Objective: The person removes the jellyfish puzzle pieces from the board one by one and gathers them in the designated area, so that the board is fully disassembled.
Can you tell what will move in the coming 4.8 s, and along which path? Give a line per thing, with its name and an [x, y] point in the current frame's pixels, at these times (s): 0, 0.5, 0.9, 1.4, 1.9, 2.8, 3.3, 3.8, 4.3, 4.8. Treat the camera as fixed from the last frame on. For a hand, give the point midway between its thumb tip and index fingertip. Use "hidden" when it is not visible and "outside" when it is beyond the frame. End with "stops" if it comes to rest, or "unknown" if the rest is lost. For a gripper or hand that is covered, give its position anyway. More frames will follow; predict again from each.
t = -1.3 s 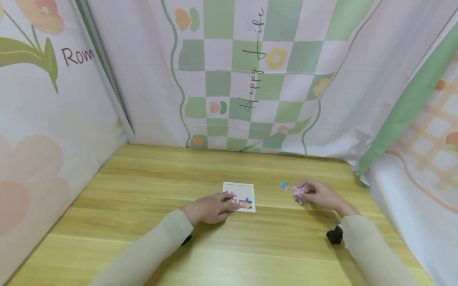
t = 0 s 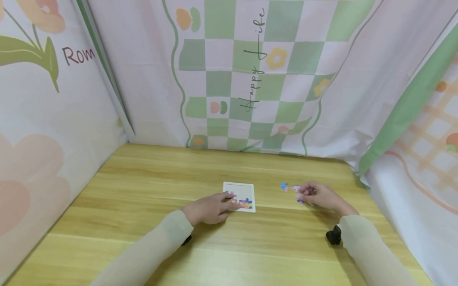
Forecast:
green and pink puzzle piece: [230, 195] [230, 195] [230, 195] [230, 195] [230, 195] [230, 196] [231, 195] [230, 194] [235, 194] [256, 195]
right hand: [308, 194] [306, 192] [294, 190] [269, 192] [246, 193] [242, 196] [242, 195] [240, 194] [246, 193] [266, 192]

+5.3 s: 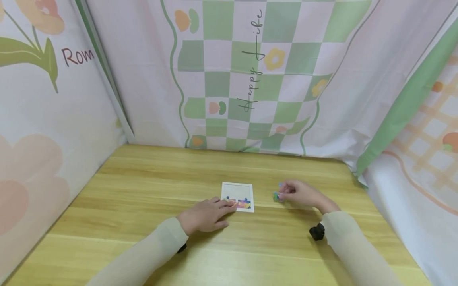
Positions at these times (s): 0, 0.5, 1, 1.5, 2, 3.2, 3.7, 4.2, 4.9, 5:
blue and orange puzzle piece: [245, 203] [245, 203] [245, 203] [245, 203] [245, 203] [247, 203] [247, 202] [260, 201] [311, 209] [314, 209]
right hand: [289, 195] [297, 196] [295, 195] [295, 194] [277, 194] [256, 203] [256, 202] [269, 200] [318, 205] [322, 206]

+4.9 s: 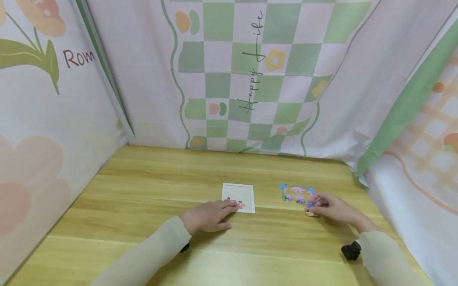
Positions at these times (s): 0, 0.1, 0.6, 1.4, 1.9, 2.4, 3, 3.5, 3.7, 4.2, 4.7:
pink and orange puzzle piece: [238, 205] [238, 205] [238, 205] [238, 205] [238, 205] [238, 205] [237, 205] [237, 205] [236, 203] [241, 203] [266, 202]
right hand: [319, 206] [323, 207] [326, 210] [325, 206] [309, 198] [278, 194] [248, 203] [246, 204] [246, 204] [251, 202] [276, 201]

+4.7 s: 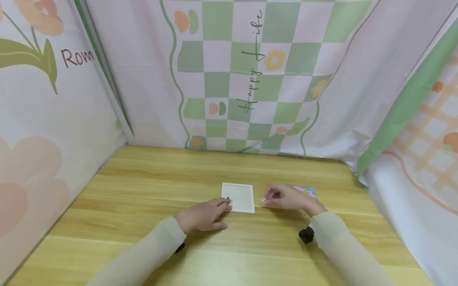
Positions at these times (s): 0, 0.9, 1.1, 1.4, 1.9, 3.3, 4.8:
pink and orange puzzle piece: [266, 202] [303, 210] stops
orange and teal puzzle piece: [229, 202] [229, 202] [229, 202] [229, 202] [229, 202] [228, 203] [244, 203]
right hand: [275, 201] [311, 207] [310, 208] [309, 208] [308, 206] [239, 202] [253, 200]

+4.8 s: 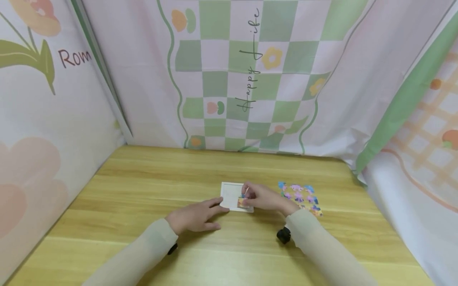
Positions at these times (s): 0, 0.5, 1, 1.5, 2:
orange and teal puzzle piece: [243, 202] [268, 204] [288, 206] stops
right hand: [252, 199] [277, 201] [297, 202] stops

